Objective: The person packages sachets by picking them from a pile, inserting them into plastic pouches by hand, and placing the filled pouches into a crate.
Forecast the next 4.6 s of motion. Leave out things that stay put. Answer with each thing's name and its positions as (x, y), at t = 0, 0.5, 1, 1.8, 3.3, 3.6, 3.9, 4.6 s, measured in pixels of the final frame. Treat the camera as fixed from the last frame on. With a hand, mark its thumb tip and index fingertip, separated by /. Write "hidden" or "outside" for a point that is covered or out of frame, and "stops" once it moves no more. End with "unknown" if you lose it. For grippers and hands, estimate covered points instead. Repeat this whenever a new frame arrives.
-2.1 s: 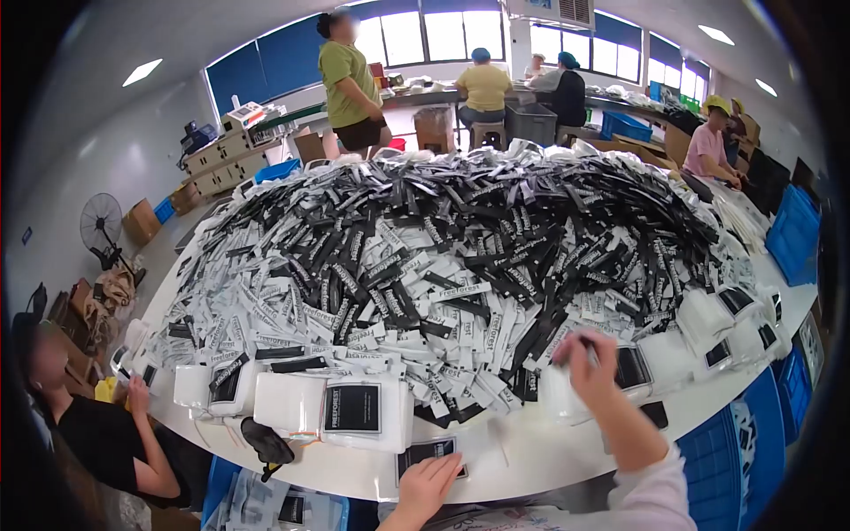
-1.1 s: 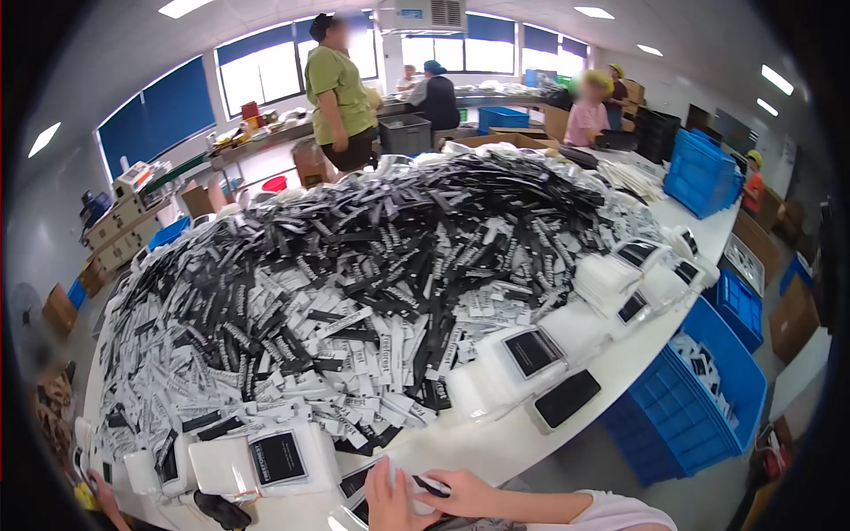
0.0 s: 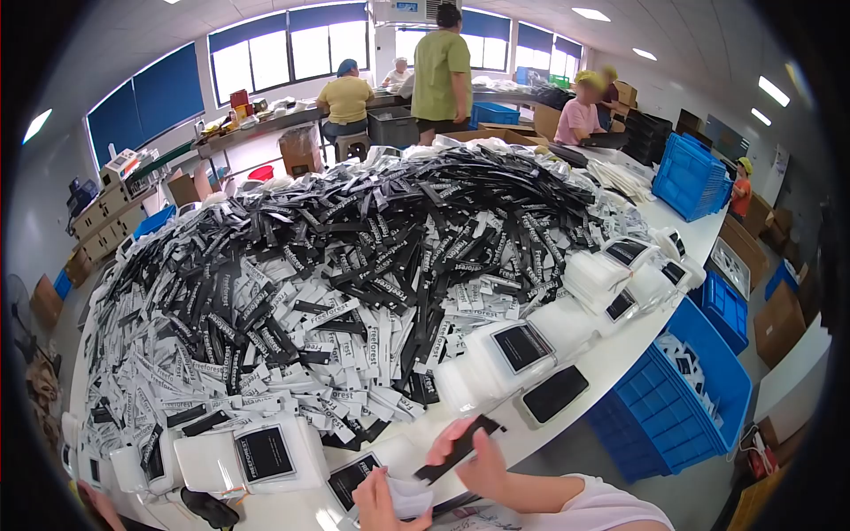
clear pouch with black label: (405, 498) (400, 500) (399, 504) outside hidden hidden hidden hidden
bunch of black and white sachets: (456, 450) (400, 487) hidden hidden hidden hidden hidden hidden
clear pouch with black label: (361, 478) (361, 478) (361, 478) (361, 478) (361, 478) (361, 478) (365, 476) (356, 507)
bunch of black and white sachets: hidden hidden hidden hidden (430, 467) (440, 466) (475, 460) (426, 489)
left hand: (430, 512)/(381, 469) (434, 511)/(364, 466) (418, 511)/(374, 464) outside/(358, 527) (359, 497)/(375, 493) (408, 501)/(412, 493) (401, 495)/(389, 471) (428, 504)/(385, 463)
right hand: (451, 444)/(435, 455) (416, 475)/(408, 441) (424, 507)/(418, 499) (391, 514)/(380, 508) (402, 483)/(390, 472) (430, 463)/(421, 453) (454, 449)/(455, 452) (406, 499)/(403, 477)

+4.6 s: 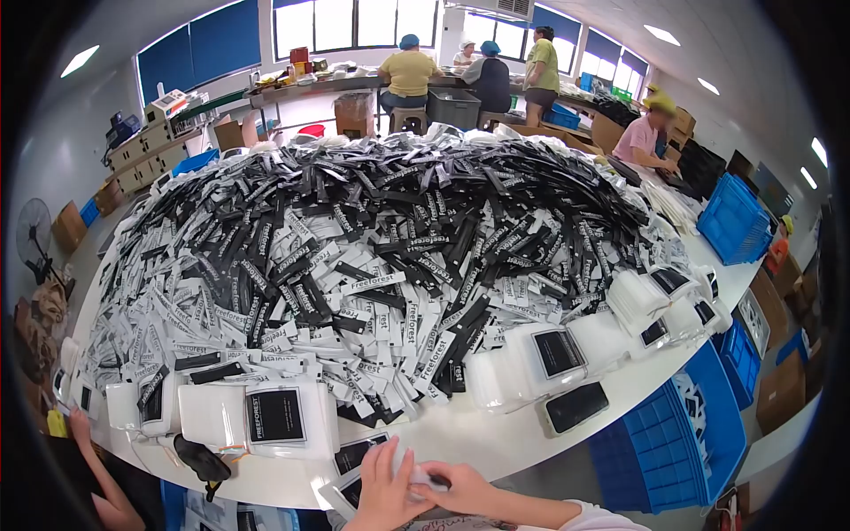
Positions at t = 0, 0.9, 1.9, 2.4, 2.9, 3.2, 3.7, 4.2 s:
clear pouch with black label: (365, 489) (414, 486) (397, 478) (403, 487) (284, 529) hidden hidden hidden
bunch of black and white sachets: (438, 481) (482, 451) hidden hidden hidden hidden hidden hidden
clear pouch with black label: (365, 451) (365, 451) (365, 451) (365, 451) (365, 451) (365, 451) (371, 459) (383, 450)
bunch of black and white sachets: hidden hidden hidden hidden hidden (451, 330) (509, 385) (497, 427)
left hand: (437, 496)/(405, 447) (438, 497)/(400, 448) (417, 489)/(369, 430) (400, 480)/(397, 471) (265, 530)/(269, 518) outside/(255, 522) (412, 479)/(400, 450) (395, 470)/(396, 460)
right hand: (417, 488)/(417, 464) (462, 455)/(448, 443) (427, 487)/(422, 477) (417, 473)/(412, 451) (431, 389)/(418, 381) (443, 359)/(434, 356) (495, 384)/(494, 375) (480, 430)/(480, 437)

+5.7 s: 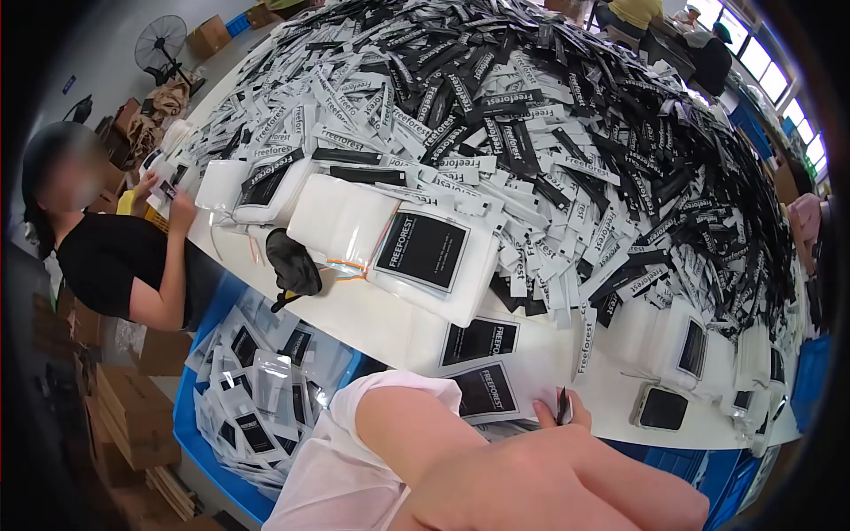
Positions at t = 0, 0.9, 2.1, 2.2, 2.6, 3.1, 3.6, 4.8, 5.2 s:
clear pouch with black label: (494, 392) (469, 384) (510, 389) (518, 398) (514, 388) (519, 396) (498, 408) hidden hidden
bunch of black and white sachets: (563, 405) (545, 394) (648, 396) (584, 393) (547, 387) hidden hidden hidden hidden
bunch of black and white sachets: hidden hidden hidden hidden hidden hidden hidden (656, 316) (621, 389)
right hand: (538, 404)/(552, 393) (507, 401)/(518, 385) (678, 398)/(647, 366) (592, 386)/(559, 379) (566, 400)/(592, 359) (553, 384)/(558, 370) (523, 405)/(515, 397) (647, 312)/(655, 307) (603, 380)/(594, 391)

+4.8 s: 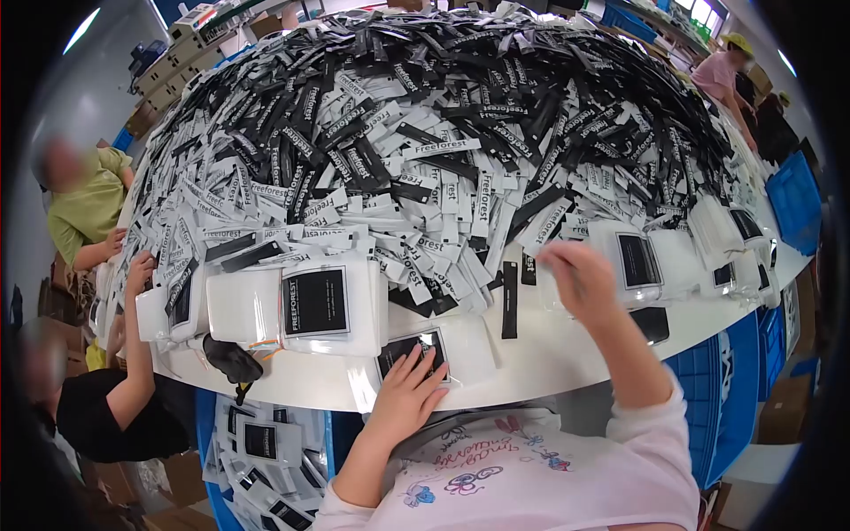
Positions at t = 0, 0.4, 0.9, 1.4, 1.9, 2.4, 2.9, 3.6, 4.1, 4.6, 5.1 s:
clear pouch with black label: (420, 357) (427, 357) (412, 399) (433, 416) (438, 400) (444, 401) (443, 420) hidden hidden hidden hidden
bunch of black and white sachets: (555, 262) (574, 337) (481, 392) (476, 397) (494, 400) hidden hidden hidden hidden hidden hidden
clear pouch with black label: hidden hidden (418, 356) (418, 356) (418, 356) (418, 356) (418, 356) (418, 356) (427, 361) (426, 363) (402, 412)
bunch of black and white sachets: hidden hidden hidden hidden hidden hidden hidden (525, 272) (532, 223) (558, 335) (474, 404)
left hand: (443, 390)/(446, 366) (442, 392)/(444, 383) (467, 419)/(446, 370) (457, 426)/(448, 383) (466, 412)/(427, 359) (473, 426)/(447, 359) (434, 400)/(438, 392) (322, 459)/(302, 434) (448, 395)/(442, 363) (428, 394)/(431, 379) (473, 421)/(437, 365)
right hand: (546, 262)/(548, 254) (550, 338)/(546, 352) (465, 400)/(457, 376) (456, 421)/(466, 396) (477, 404)/(440, 386) (470, 417)/(462, 406) (457, 405)/(451, 394) (523, 287)/(527, 270) (524, 225)/(537, 217) (544, 329)/(540, 337) (456, 419)/(454, 393)

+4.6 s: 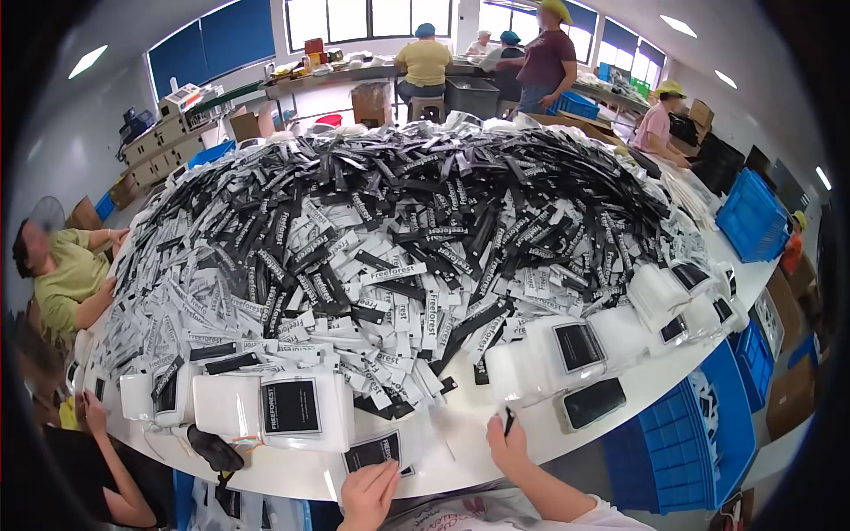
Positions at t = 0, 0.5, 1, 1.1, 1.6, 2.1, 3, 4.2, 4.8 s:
clear pouch with black label: (385, 453) (369, 491) (406, 495) (404, 498) (373, 491) (379, 485) (386, 480) (388, 476) (388, 494)
bunch of black and white sachets: (509, 422) (435, 486) (440, 477) (435, 481) (480, 448) (441, 439) (433, 462) hidden hidden
left hand: (393, 479)/(394, 467) (436, 499)/(397, 455) (427, 502)/(405, 457) (426, 508)/(406, 461) (410, 498)/(376, 454) (424, 494)/(376, 451) (424, 496)/(365, 441) (405, 484)/(370, 437) (372, 485)/(377, 477)
right hand: (494, 418)/(492, 426) (420, 499)/(416, 478) (411, 496)/(417, 485) (411, 494)/(416, 482) (450, 455)/(441, 451) (448, 412)/(426, 401) (417, 459)/(389, 439) (415, 487)/(406, 476) (397, 486)/(391, 479)

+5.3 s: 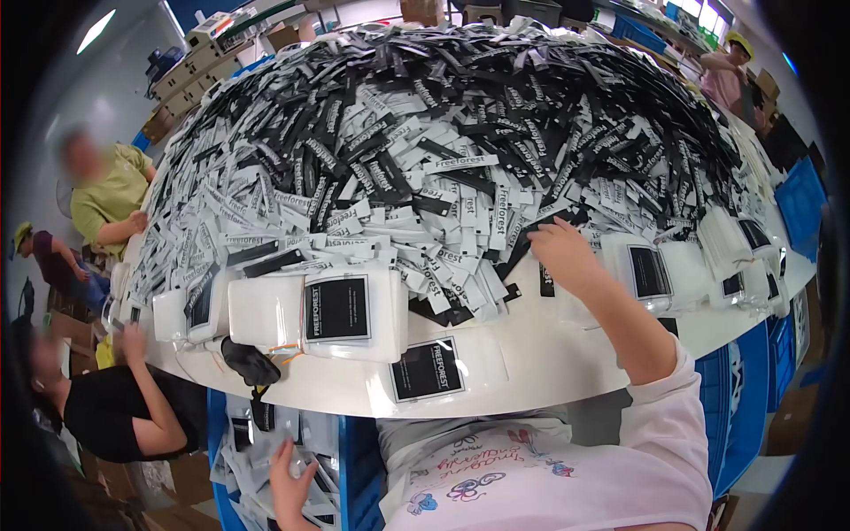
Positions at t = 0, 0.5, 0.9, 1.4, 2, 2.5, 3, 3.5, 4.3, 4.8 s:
clear pouch with black label: (434, 369) (434, 369) (434, 369) (434, 369) (434, 369) (428, 367) (450, 380) (399, 408) (444, 406) (450, 403)
bunch of black and white sachets: (542, 228) (527, 251) (539, 239) hidden hidden (584, 350) (534, 358) (479, 399) (529, 371) (506, 354)
left hand: (308, 463)/(290, 442) (311, 452)/(290, 444) (295, 453)/(273, 451) unknown
right hand: (544, 249)/(538, 245) (537, 256)/(524, 235) (546, 236)/(544, 221) unknown

